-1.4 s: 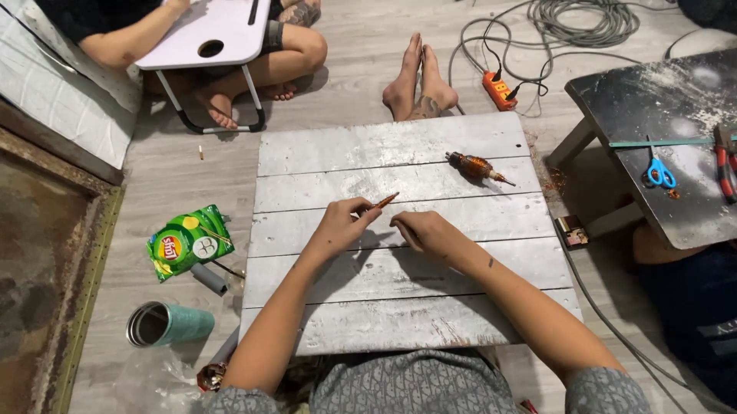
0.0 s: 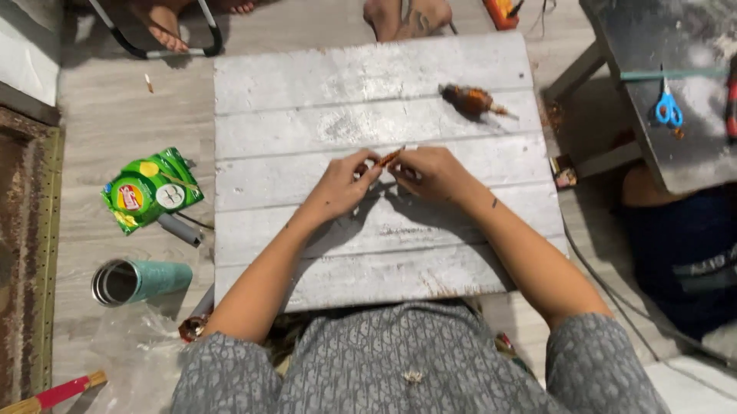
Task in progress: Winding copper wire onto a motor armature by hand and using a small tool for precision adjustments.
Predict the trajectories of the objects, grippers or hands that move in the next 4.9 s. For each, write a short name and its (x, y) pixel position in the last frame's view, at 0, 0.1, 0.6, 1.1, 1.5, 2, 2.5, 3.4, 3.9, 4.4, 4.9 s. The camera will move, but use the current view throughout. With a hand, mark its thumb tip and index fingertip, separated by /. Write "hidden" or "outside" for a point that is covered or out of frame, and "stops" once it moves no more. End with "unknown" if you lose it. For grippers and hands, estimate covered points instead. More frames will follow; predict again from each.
slim copper-wound rod: (386, 160) (385, 157) (357, 139) (243, 84) (228, 91) (226, 103) (187, 51) (332, 102) (377, 138) (388, 171) (379, 141)
copper-wound motor armature: (472, 101) (472, 101) (466, 100) (471, 122) (477, 94) (485, 82) (480, 156) (468, 101) (479, 111) stops
left hand: (377, 168)/(382, 170) (381, 168)/(382, 172) (355, 143)/(352, 154) (246, 88)/(254, 110) (232, 100)/(239, 123) (224, 113)/(235, 134) (186, 62)/(200, 82) (331, 108)/(322, 117) (379, 152)/(374, 142) (377, 178)/(372, 173) (369, 151)/(366, 143)
right hand: (396, 174)/(396, 172) (393, 178)/(397, 177) (463, 113)/(477, 80) (472, 135)/(460, 99) (478, 112)/(478, 79) (482, 89)/(475, 78) (490, 169)/(460, 142) (451, 115)/(468, 72) (393, 149)/(388, 161) (397, 149)/(393, 152) (386, 156)/(381, 151)

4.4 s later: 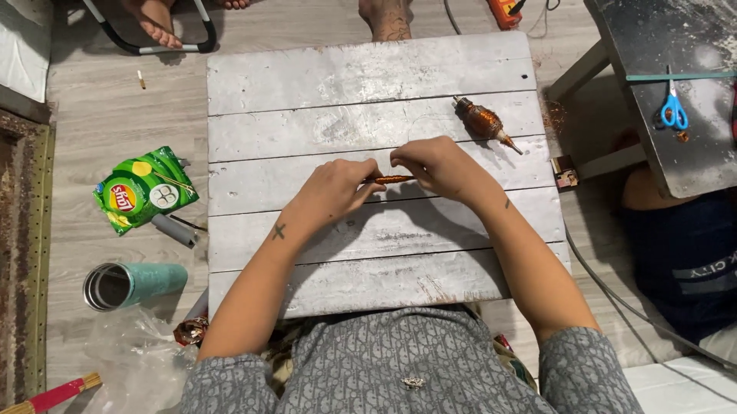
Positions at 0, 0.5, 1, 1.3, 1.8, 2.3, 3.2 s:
slim copper-wound rod: (388, 179) (380, 149) (383, 146) (383, 143) (388, 160) (391, 187) (371, 141)
left hand: (377, 187)/(372, 182) (369, 160)/(366, 151) (368, 157)/(373, 153) (367, 154)/(376, 153) (377, 168)/(376, 169) (386, 189)/(381, 192) (364, 153)/(364, 143)
right hand: (399, 158)/(394, 161) (387, 165)/(381, 159) (387, 160)/(387, 161) (391, 155)/(391, 162) (390, 157)/(388, 158) (398, 158)/(396, 159) (386, 168)/(387, 161)

